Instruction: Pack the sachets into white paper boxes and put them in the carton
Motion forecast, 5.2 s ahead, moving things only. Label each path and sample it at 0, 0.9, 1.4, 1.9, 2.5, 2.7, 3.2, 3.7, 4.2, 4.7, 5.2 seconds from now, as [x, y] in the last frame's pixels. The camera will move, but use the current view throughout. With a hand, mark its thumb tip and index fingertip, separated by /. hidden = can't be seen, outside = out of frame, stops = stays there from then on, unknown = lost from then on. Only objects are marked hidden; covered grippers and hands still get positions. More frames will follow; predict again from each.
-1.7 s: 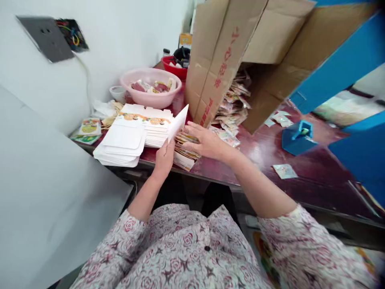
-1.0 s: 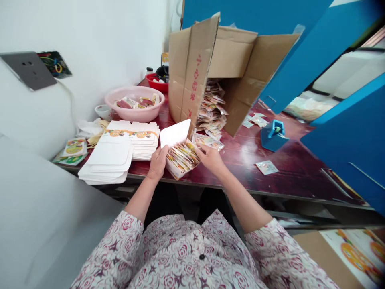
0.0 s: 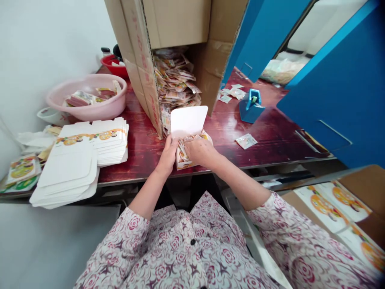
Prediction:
white paper box of sachets with orange print: [189, 146] [190, 146] [187, 143] [190, 141] [192, 146] [192, 144] [192, 150] [194, 155] [196, 142] stops
left hand: [177, 137]/[178, 131] [184, 142]/[175, 131] [176, 150]/[171, 137] [176, 151]/[175, 137] [183, 153]/[183, 144] [179, 145]/[176, 135] [181, 145]/[182, 142] [189, 172]/[195, 151] [184, 153]/[202, 143] [200, 154]/[199, 144] [190, 155]/[194, 143]
right hand: [187, 147]/[186, 148] [195, 136]/[193, 133] [185, 150]/[174, 146] [181, 153]/[172, 148] [210, 128]/[206, 121] [200, 132]/[198, 127] [197, 139]/[198, 142] [208, 160]/[197, 148] [207, 150]/[200, 144] [205, 154]/[200, 143] [206, 150]/[200, 141]

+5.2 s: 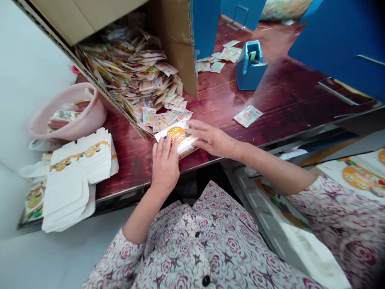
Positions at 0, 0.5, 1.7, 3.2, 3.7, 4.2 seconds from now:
white paper box of sachets with orange print: [177, 139] [178, 139] [178, 137] [183, 131] stops
left hand: [177, 154]/[179, 139] [169, 155]/[176, 141] [184, 147]/[186, 145] [189, 141]/[193, 138] stops
right hand: [192, 144]/[183, 136] [195, 136]/[193, 138] [200, 134]/[197, 138] [253, 62]/[258, 60] [260, 66]/[258, 73] [250, 83]/[252, 85]

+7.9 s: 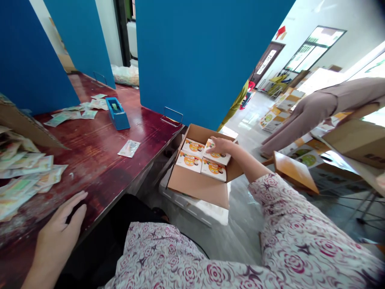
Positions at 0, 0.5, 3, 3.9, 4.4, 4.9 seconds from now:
right hand: [206, 153]/[209, 140] [209, 152]/[213, 134] [185, 154]/[187, 145] unknown

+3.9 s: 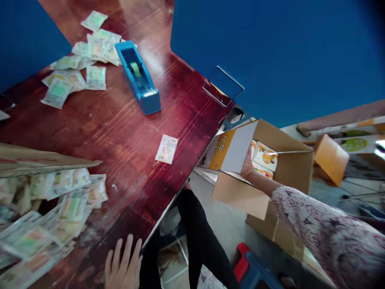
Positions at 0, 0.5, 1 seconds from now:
left hand: [134, 259]/[139, 243] [178, 200]/[182, 184] [172, 186]/[179, 174]

